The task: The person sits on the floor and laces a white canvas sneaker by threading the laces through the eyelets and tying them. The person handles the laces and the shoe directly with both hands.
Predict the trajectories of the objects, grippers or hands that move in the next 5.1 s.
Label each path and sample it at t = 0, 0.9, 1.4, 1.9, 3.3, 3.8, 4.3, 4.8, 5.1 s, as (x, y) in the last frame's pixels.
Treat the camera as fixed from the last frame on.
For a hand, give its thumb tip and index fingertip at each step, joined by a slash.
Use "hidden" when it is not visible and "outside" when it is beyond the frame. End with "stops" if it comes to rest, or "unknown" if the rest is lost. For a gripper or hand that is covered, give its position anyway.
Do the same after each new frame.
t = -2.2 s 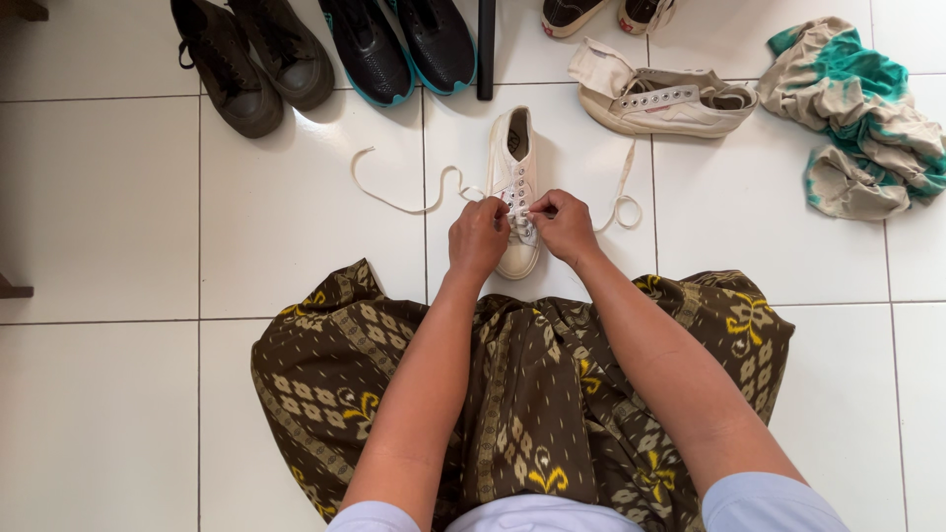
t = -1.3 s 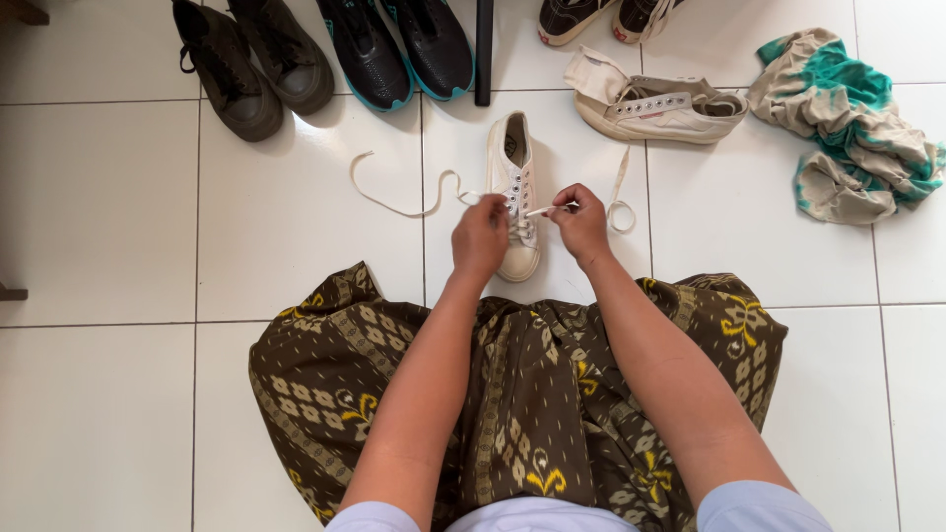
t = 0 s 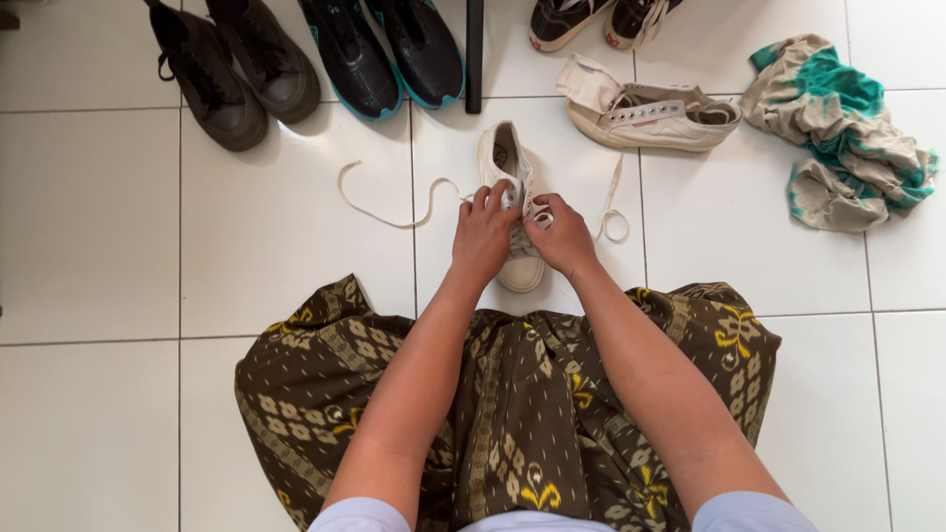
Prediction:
white canvas sneaker: (511, 207) (508, 223) stops
white flat shoelace: (526, 222) (510, 239) (515, 235) (514, 234) (513, 233) (520, 226) (520, 231) (512, 240) (512, 247)
left hand: (506, 228)/(516, 219) (478, 258)/(496, 226) (485, 257)/(498, 227) (482, 249)/(492, 227) (501, 242)/(500, 235) (514, 239)/(498, 210) (505, 234)/(509, 219) (470, 220)/(469, 203) (477, 223)/(476, 207)
right hand: (526, 221)/(539, 202) (533, 233)/(536, 231) (543, 228)/(541, 237) (546, 225)/(548, 239) (540, 228)/(537, 240) (572, 213)/(567, 223) (568, 215)/(561, 227) (588, 206)/(581, 220) (554, 234)/(552, 224)

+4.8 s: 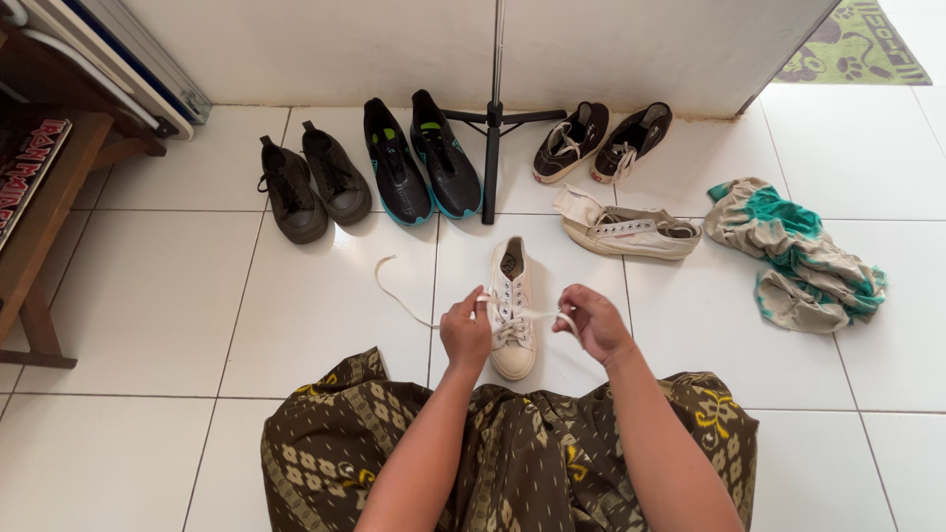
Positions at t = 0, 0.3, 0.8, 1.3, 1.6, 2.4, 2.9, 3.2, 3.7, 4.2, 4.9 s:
white flat shoelace: (514, 316) (515, 326) (511, 309) (507, 305) (513, 300) (546, 337) (523, 319) (512, 327) (524, 323) (519, 329) (514, 328)
left hand: (482, 300)/(481, 287) (487, 302)/(486, 290) (466, 291)/(465, 279) (454, 286)/(452, 277) (470, 291)/(469, 277) (564, 348)/(568, 336) (502, 312)/(495, 303) (486, 311)/(481, 296) (509, 321)/(510, 279) (506, 299)/(496, 279) (502, 296)/(490, 274)
right hand: (574, 289)/(569, 300) (550, 317)/(549, 310) (568, 314)/(563, 299) (576, 294)/(570, 299) (615, 270)/(607, 278) (740, 265)/(728, 283) (707, 262)/(705, 278) (545, 295)/(550, 292) (537, 314)/(534, 311) (528, 321)/(528, 321) (518, 318)/(518, 316)

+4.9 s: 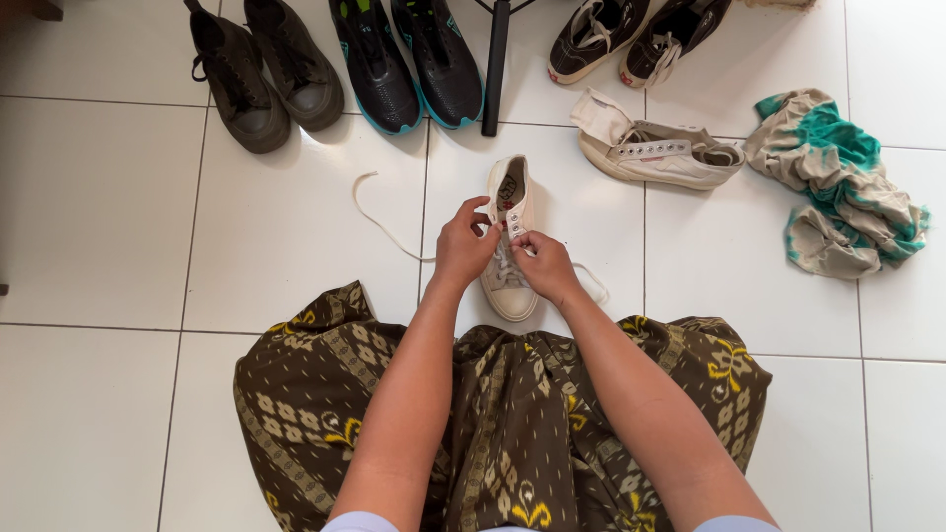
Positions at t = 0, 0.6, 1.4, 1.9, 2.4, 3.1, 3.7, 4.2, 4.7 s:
left hand: (499, 227)/(486, 198) (497, 251)/(493, 245) (435, 241)/(440, 245) (379, 241)/(385, 242) (478, 266)/(468, 240) (494, 267)/(490, 268) (475, 259)/(471, 262) (403, 243)/(409, 244) (383, 243)/(388, 241)
right hand: (515, 249)/(515, 246) (512, 247)/(509, 245) (532, 280)/(533, 252) (550, 274)/(549, 256) (547, 273)/(541, 273) (545, 276)/(537, 270) (550, 273)/(544, 268) (552, 270)/(549, 261) (540, 277)/(541, 262)

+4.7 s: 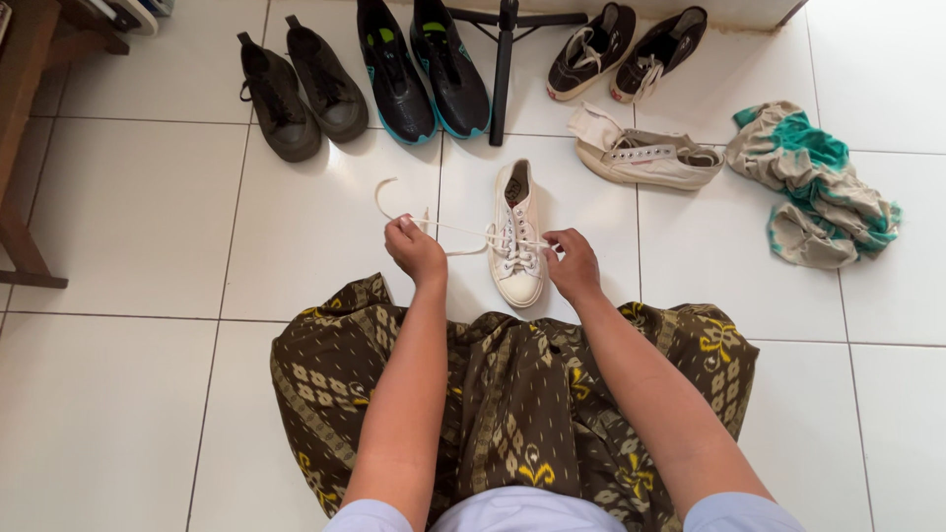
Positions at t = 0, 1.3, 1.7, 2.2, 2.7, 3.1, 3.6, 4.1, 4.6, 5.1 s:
white flat shoelace: (510, 245) (514, 251) (509, 246) (504, 240) (502, 241) (506, 245) (507, 242) (498, 234) (508, 246) (494, 232)
left hand: (402, 219)/(406, 219) (499, 240)/(495, 241) (465, 224)/(461, 232) (447, 215)/(445, 227) (459, 212)/(447, 212) (501, 241)/(492, 248) (489, 227)/(485, 224) (435, 172)/(443, 165) (518, 199)/(530, 196) (460, 149)/(467, 142)
right hand: (544, 252)/(545, 239) (534, 252)/(535, 246) (532, 249)/(538, 248) (520, 262)/(535, 239) (521, 262)/(532, 240) (521, 264)/(532, 241) (521, 264)/(531, 241) (521, 263)/(532, 243) (506, 253)/(511, 249) (506, 260)/(509, 259)

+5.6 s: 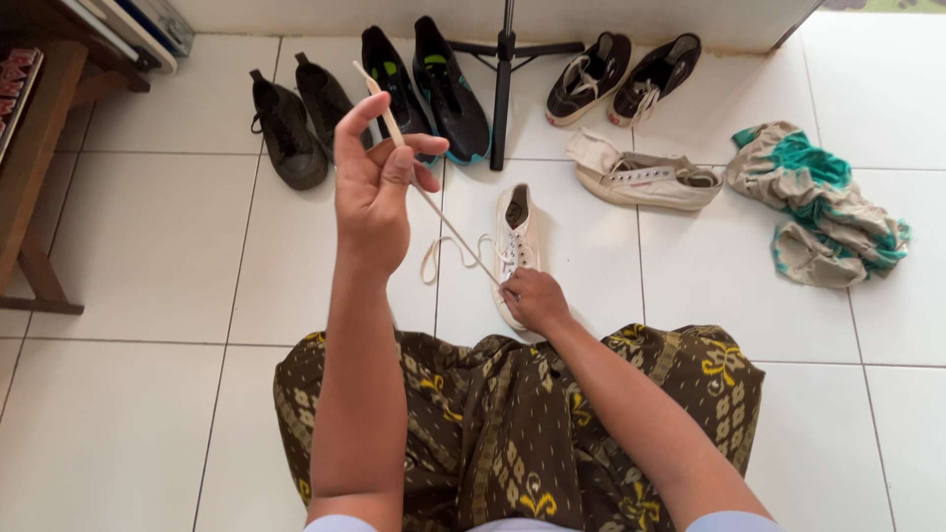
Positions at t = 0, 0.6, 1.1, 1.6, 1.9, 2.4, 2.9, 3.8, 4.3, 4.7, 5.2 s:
white flat shoelace: (480, 262) (507, 269) (513, 261) (515, 258) (519, 257) (520, 253) (522, 253) (529, 264) stops
left hand: (402, 147)/(385, 101) (508, 215)/(511, 219) (507, 251)/(503, 252) (511, 250)/(510, 249) (513, 251)/(511, 251) (513, 251)/(510, 250) (516, 252)/(513, 251) (508, 246)/(501, 235) (495, 248)/(497, 232) (498, 246)/(497, 233) (508, 267)/(499, 266)
right hand: (502, 292)/(505, 293) (525, 273)/(521, 255) (532, 252)/(526, 213) (530, 245)/(522, 224) (522, 242)/(531, 227) (529, 242)/(534, 229) (529, 244)/(533, 226) (632, 229)/(642, 225) (533, 263)/(533, 255) (611, 233)/(612, 236) (539, 263)/(541, 254)

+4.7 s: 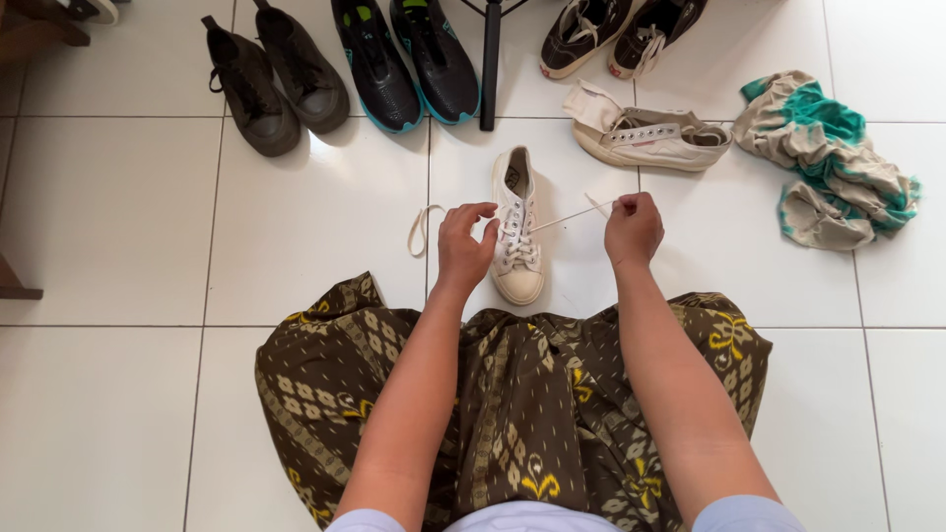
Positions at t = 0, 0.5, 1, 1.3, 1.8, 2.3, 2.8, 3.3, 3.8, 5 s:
left hand: (495, 224)/(493, 210) (505, 244)/(495, 243) (505, 245)/(502, 244) (503, 246)/(502, 243) (506, 242)/(502, 243) (510, 247)/(504, 247) (511, 245)/(510, 242) (521, 245)/(518, 236) (524, 244)/(528, 234) (521, 241)/(518, 239)
right hand: (616, 205)/(618, 208) (539, 239)/(540, 229) (598, 216)/(594, 222) (601, 216)/(598, 221) (553, 235)/(550, 211) (541, 238)/(546, 235) (552, 232)/(551, 225) (545, 230)/(541, 226) (554, 236)/(551, 221) (547, 237)/(547, 232)

